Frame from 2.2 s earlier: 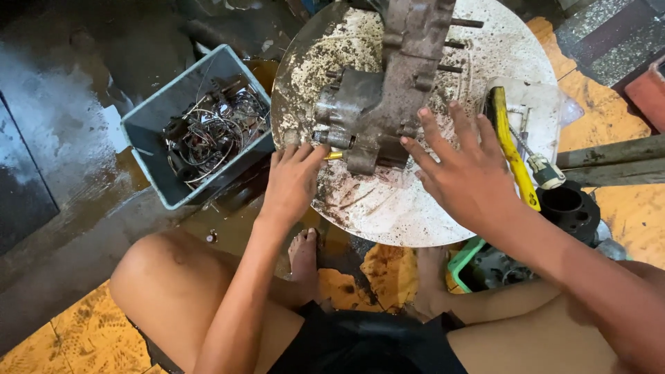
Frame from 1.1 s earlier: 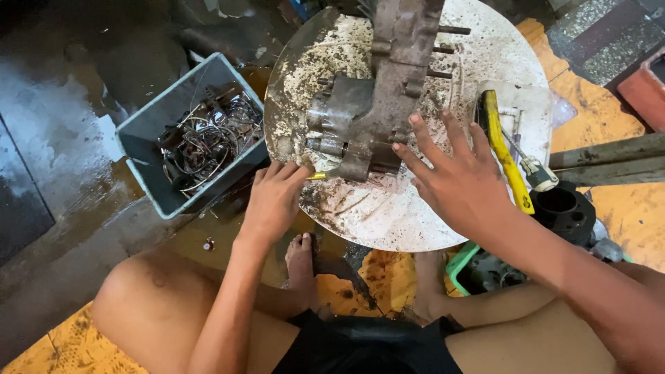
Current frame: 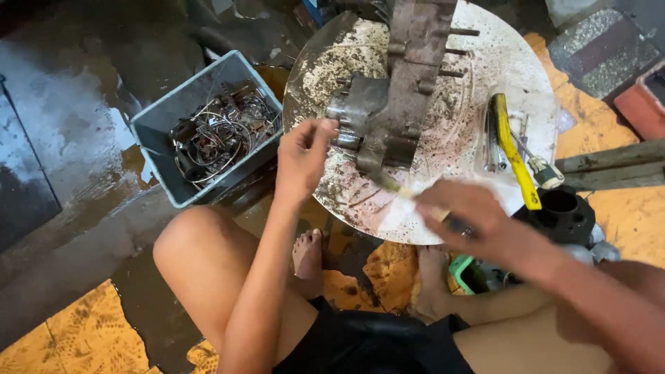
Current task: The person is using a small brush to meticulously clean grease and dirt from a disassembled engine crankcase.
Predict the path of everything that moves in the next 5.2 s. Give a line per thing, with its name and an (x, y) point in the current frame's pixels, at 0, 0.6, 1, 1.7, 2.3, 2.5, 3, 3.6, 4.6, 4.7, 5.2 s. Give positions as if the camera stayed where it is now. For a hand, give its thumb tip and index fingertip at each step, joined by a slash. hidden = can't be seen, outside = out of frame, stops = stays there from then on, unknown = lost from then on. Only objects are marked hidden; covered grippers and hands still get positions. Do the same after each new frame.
small paintbrush with yellow ferrule and black-tipped handle: (412, 196) (379, 197) (394, 180) (375, 190) (457, 178) (448, 144) (426, 137) (388, 165) (375, 164) (388, 125) (389, 117)
gray metal engine crankcase half: (400, 83) (400, 83) (400, 83) (400, 83) (400, 83) (394, 84) (360, 71) stops
left hand: (330, 118)/(339, 128) (356, 165)/(362, 154) (357, 163)/(363, 150) (358, 162)/(361, 149) (392, 168)/(361, 144) (378, 170)/(363, 149) (315, 165)/(312, 137) (317, 169)/(305, 139) stops
right hand: (419, 217)/(416, 204) (384, 220)/(379, 215) (399, 197)/(393, 193) (378, 210)/(378, 201) (451, 186)/(450, 192) (440, 156)/(445, 153) (422, 149)/(424, 152) (388, 167)/(388, 164) (374, 173)/(374, 174) (396, 150)/(395, 150) (395, 139)/(400, 135)

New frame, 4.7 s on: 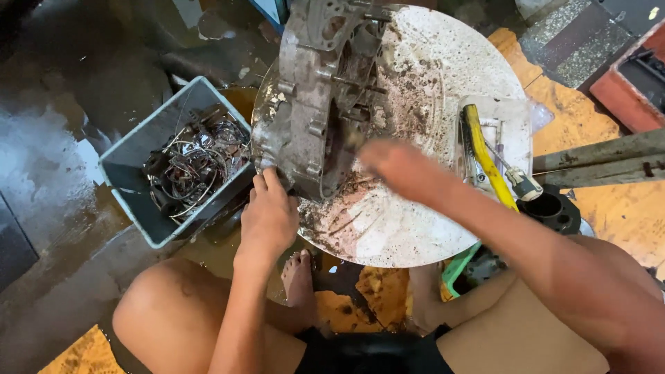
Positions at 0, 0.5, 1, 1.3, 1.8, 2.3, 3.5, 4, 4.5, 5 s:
small paintbrush with yellow ferrule and black-tipped handle: (359, 148) (360, 138) (354, 166) (350, 163) (352, 150) (357, 165) (364, 169) (387, 142) (386, 143) (372, 139)
right hand: (371, 172)/(369, 171) (369, 160)/(374, 155) (344, 162)/(346, 170) (345, 167)/(338, 169) (350, 165)/(350, 166) (355, 164)/(349, 162) (362, 178)/(349, 178) (388, 151)/(386, 147) (384, 149)/(373, 146) (379, 156)/(377, 152)

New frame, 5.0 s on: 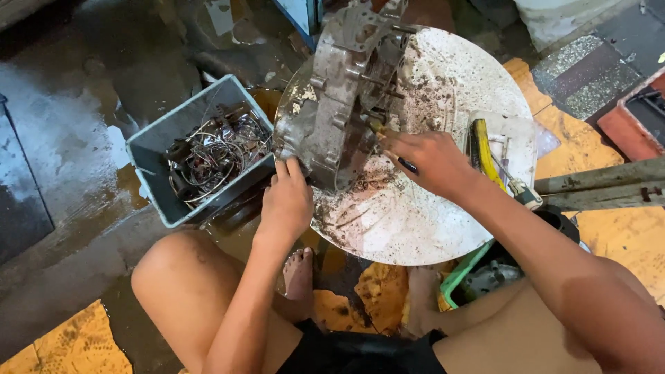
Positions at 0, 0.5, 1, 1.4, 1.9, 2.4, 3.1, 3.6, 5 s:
small paintbrush with yellow ferrule and black-tipped handle: (387, 141) (386, 134) (390, 134) (392, 134) (398, 131) (423, 130) (439, 73) (452, 61) (488, 101)
gray metal engine crankcase half: (345, 100) (344, 98) (347, 97) (347, 98) (346, 96) (344, 103) (353, 106) (362, 86) (394, 118)
left hand: (308, 188)/(292, 163) (306, 186)/(292, 162) (309, 186)/(294, 164) (310, 186)/(294, 164) (311, 188)/(294, 163) (307, 187)/(292, 162) (396, 78)/(338, 9) (376, 59)/(326, 40) (405, 113)/(400, 50)
right hand: (392, 157)/(390, 153) (392, 153)/(391, 148) (391, 156)/(391, 147) (403, 151)/(409, 143) (412, 152)/(408, 142) (414, 133)/(407, 133) (452, 69)/(434, 74) (447, 70)/(438, 65) (479, 118)/(473, 112)

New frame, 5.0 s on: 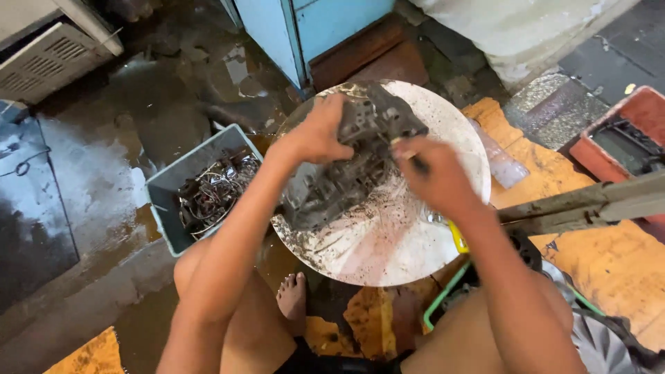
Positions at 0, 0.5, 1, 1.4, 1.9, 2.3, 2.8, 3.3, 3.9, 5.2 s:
small paintbrush with yellow ferrule and black-tipped handle: (402, 149) (384, 192) (392, 182) (379, 190) (396, 175) (382, 191) (412, 163) (409, 169) (416, 174) (420, 168)
left hand: (352, 157)/(347, 110) (366, 152)/(341, 122) (354, 150)/(331, 127) (358, 150)/(334, 125) (361, 152)/(336, 127) (356, 148)/(335, 124) (359, 149)/(335, 124) (359, 149)/(334, 125) (359, 150)/(331, 126) (356, 149)/(330, 130)
right hand: (397, 161)/(393, 157) (378, 199)/(371, 199) (384, 185)/(381, 185) (373, 196)/(363, 192) (390, 181)/(385, 181) (376, 196)/(366, 196) (402, 164)/(393, 161) (402, 172)/(396, 170) (414, 185)/(404, 179) (415, 178)/(408, 176)

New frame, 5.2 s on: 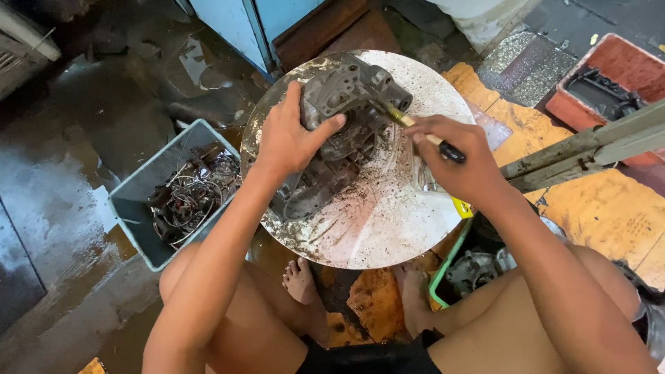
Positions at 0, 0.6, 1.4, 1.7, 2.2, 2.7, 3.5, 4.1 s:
small paintbrush with yellow ferrule and black-tipped handle: (418, 129) (434, 113) (409, 103) (408, 122) (433, 103) (389, 82) (309, 95) (279, 149)
gray metal engine crankcase half: (332, 139) (330, 143) (331, 137) (333, 136) (328, 141) (321, 126) (298, 125) (298, 125)
left hand: (344, 118)/(310, 101) (344, 117)/(312, 95) (343, 118)/(311, 93) (344, 120)/(309, 95) (348, 115)/(313, 88) (352, 121)/(316, 105) (213, 87)/(254, 104) (246, 140)/(244, 148)
right hand: (414, 141)/(406, 140) (431, 125)/(427, 108) (404, 109)/(396, 98) (399, 132)/(397, 129) (434, 106)/(418, 96) (388, 85)/(381, 76) (301, 107)/(293, 113) (287, 170)/(271, 150)

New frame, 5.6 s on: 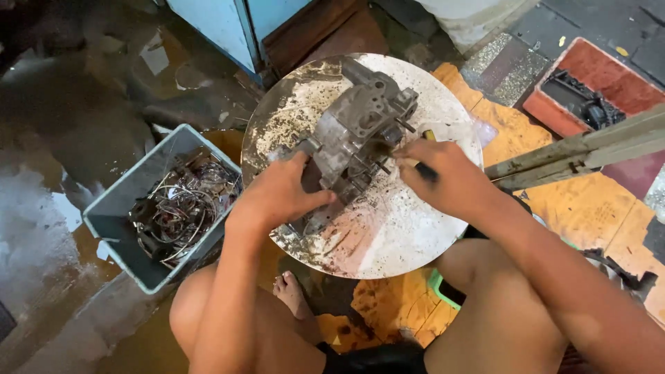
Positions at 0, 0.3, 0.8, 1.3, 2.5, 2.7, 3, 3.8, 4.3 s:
small paintbrush with yellow ferrule and black-tipped handle: (405, 161) (414, 158) (406, 168) (415, 159) (399, 170) (396, 179) (403, 174) (405, 174) (411, 167)
left hand: (338, 199)/(306, 171) (340, 202)/(307, 174) (337, 201)/(306, 174) (346, 200)/(307, 175) (343, 202)/(303, 182) stops
right hand: (401, 169)/(395, 163) (412, 167)/(402, 158) (391, 177)/(386, 178) (400, 164)/(399, 164) (383, 175)/(384, 178) (386, 188)/(393, 188) (394, 182)/(392, 184) (392, 175)/(386, 172) (401, 170)/(396, 170)

